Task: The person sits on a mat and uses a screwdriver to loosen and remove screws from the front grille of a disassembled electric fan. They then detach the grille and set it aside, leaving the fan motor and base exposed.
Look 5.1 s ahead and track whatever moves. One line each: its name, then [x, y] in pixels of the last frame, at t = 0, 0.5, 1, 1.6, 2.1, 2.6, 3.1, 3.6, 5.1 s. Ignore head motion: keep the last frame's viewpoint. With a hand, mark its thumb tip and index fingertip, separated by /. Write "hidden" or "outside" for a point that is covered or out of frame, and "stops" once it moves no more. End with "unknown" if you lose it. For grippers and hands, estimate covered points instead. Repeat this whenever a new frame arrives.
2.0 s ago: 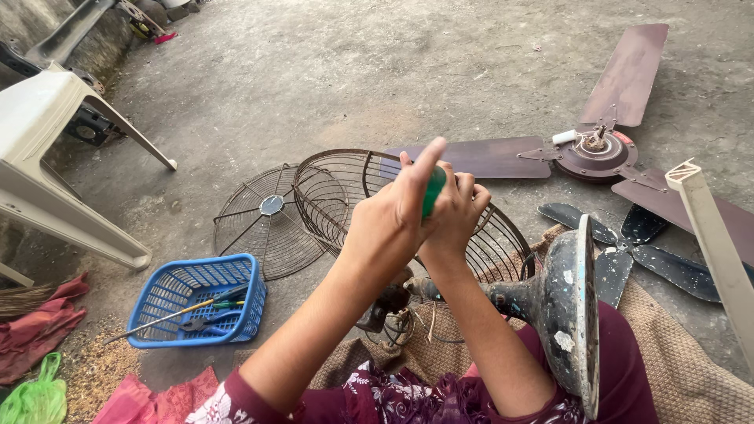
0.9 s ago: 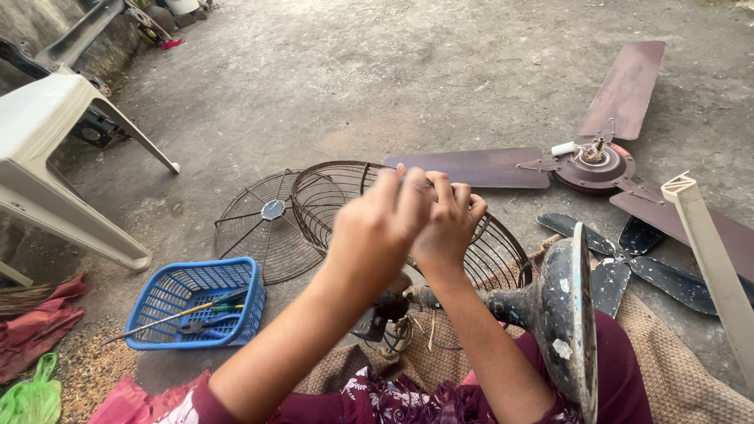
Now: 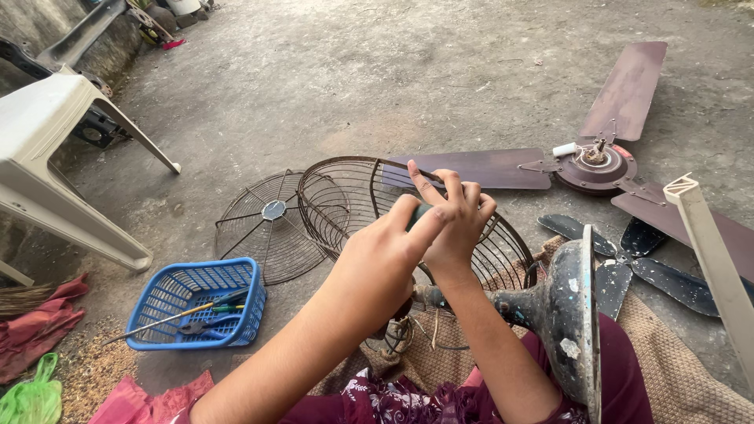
green-handled screwdriver: [418, 217] [410, 244] [380, 237] [314, 298] [329, 328] stops
blue plastic tool basket: [196, 304] [196, 304] [196, 304] [196, 304] [196, 304] [236, 300] [274, 295] stops
old table fan with wire grille: [432, 296] [432, 294] [429, 294] [426, 295] [426, 291] [415, 291] [411, 285] [405, 279] [430, 274]
left hand: [404, 253]/[447, 208] [402, 245]/[433, 202] [376, 228]/[394, 188] [343, 308]/[347, 295] [272, 299]/[250, 290] [317, 300]/[301, 295] [307, 311]/[310, 306] [321, 299]/[323, 302] [309, 248]/[268, 226]
right hand: [414, 198]/[410, 167] [430, 203]/[414, 166] [400, 220]/[414, 167] [403, 227]/[418, 175] [412, 223]/[427, 174] [406, 223]/[413, 170] [411, 219]/[417, 170] [411, 220]/[416, 170] [411, 215]/[428, 162]

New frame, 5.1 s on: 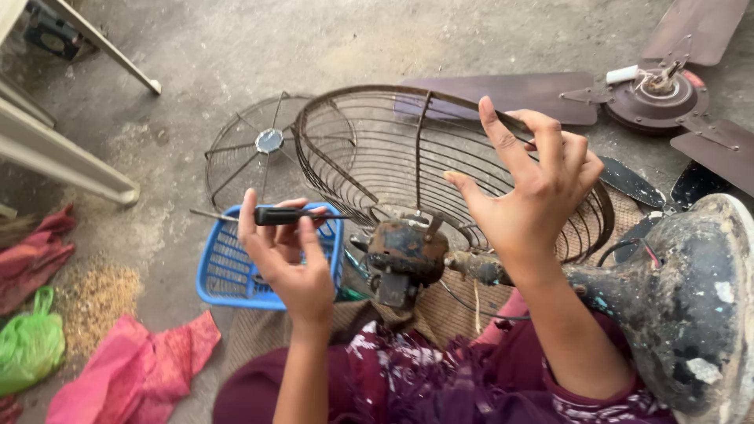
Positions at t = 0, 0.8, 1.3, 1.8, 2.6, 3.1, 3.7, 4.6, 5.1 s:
black-handled screwdriver: [289, 216] [433, 232] [451, 231] [440, 249] [425, 273] [438, 233] [454, 237] hidden hidden
old table fan with wire grille: [469, 265] [506, 271] [506, 272] [512, 274] [515, 278] [509, 282] [507, 280] [509, 278] [513, 280]
left hand: [309, 222]/[251, 194] [440, 240]/[433, 194] [453, 235]/[454, 193] [476, 255]/[475, 220] [432, 286]/[401, 271] [442, 235]/[439, 207] [449, 243]/[468, 214] [451, 261]/[487, 232] [456, 256]/[458, 243]
right hand: [446, 180]/[482, 108] [464, 185]/[502, 122] [461, 185]/[501, 119] [466, 182]/[508, 118] [470, 190]/[510, 123] [462, 192]/[508, 123] [462, 190]/[506, 123] [464, 189]/[505, 124] [472, 194]/[501, 122]

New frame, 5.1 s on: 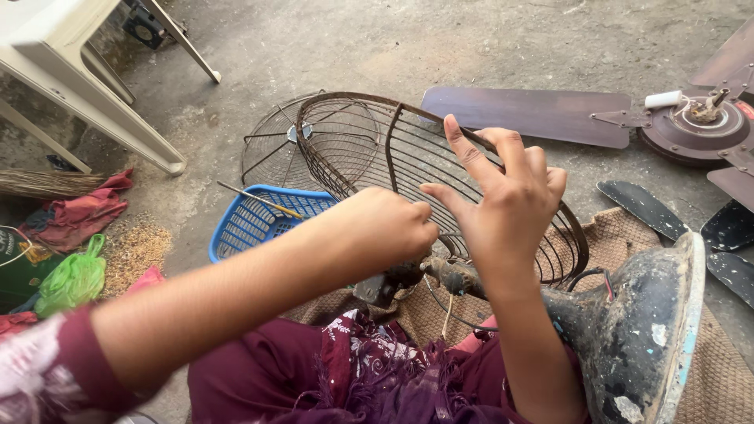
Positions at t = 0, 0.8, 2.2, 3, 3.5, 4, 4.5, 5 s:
old table fan with wire grille: [448, 272] [468, 282] [463, 286] [463, 288] [459, 283] [456, 280] [467, 285] [462, 286]
left hand: [405, 245]/[409, 234] [429, 265]/[429, 253] [396, 270]/[394, 264] [376, 252]/[382, 225] [377, 250]/[377, 249] [390, 253]/[387, 253] [408, 278]/[418, 256] [402, 269]/[406, 257]
right hand: [423, 189]/[449, 124] [441, 174]/[452, 123] stops

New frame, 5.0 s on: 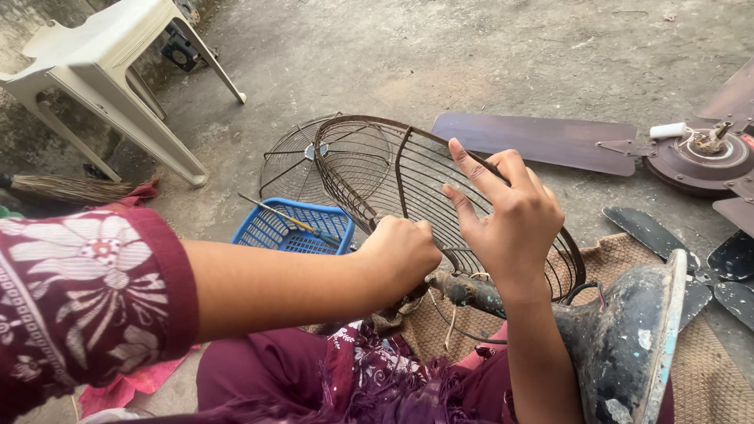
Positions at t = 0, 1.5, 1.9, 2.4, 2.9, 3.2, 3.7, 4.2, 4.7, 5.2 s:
old table fan with wire grille: [455, 287] [451, 284] [454, 290] [453, 284] [453, 284] [446, 278] [435, 272] [443, 270] [450, 272] [452, 278]
left hand: [403, 276]/[407, 264] [411, 249]/[400, 240] [400, 268]/[397, 261] [413, 267]/[410, 259] [383, 263]/[387, 237] [386, 259]/[388, 254] [390, 263]/[388, 254] [402, 266]/[398, 261] [429, 267]/[428, 264] [388, 251]/[393, 241]

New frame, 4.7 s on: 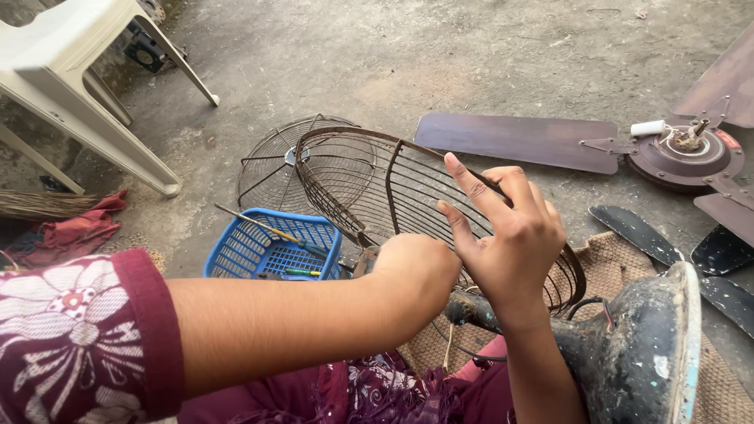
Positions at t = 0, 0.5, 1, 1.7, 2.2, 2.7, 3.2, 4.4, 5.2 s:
left hand: [430, 290]/[428, 286] [384, 274]/[390, 263] [385, 277]/[389, 270] [396, 277]/[392, 272] [407, 284]/[395, 281] [401, 289]/[392, 282] [410, 287]/[417, 267] [405, 271]/[398, 259] [399, 282]/[398, 280]

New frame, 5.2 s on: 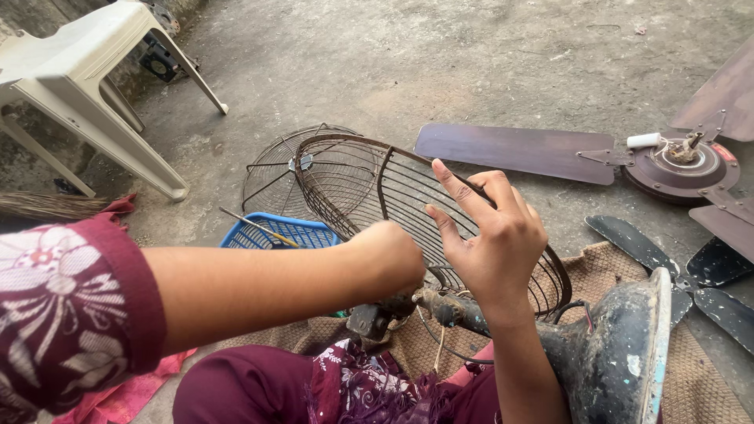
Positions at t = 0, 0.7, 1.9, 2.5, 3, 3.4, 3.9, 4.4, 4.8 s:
old table fan with wire grille: [442, 307] [439, 304] [430, 297] [431, 295] [432, 296] [436, 302] stops
left hand: [388, 281]/[387, 280] [375, 295]/[376, 263] [353, 257]/[369, 249] [355, 260]/[368, 251] [395, 275]/[385, 257] [387, 268]/[394, 255] [391, 274]/[393, 267] [387, 261]/[375, 249] [374, 266]/[372, 265]

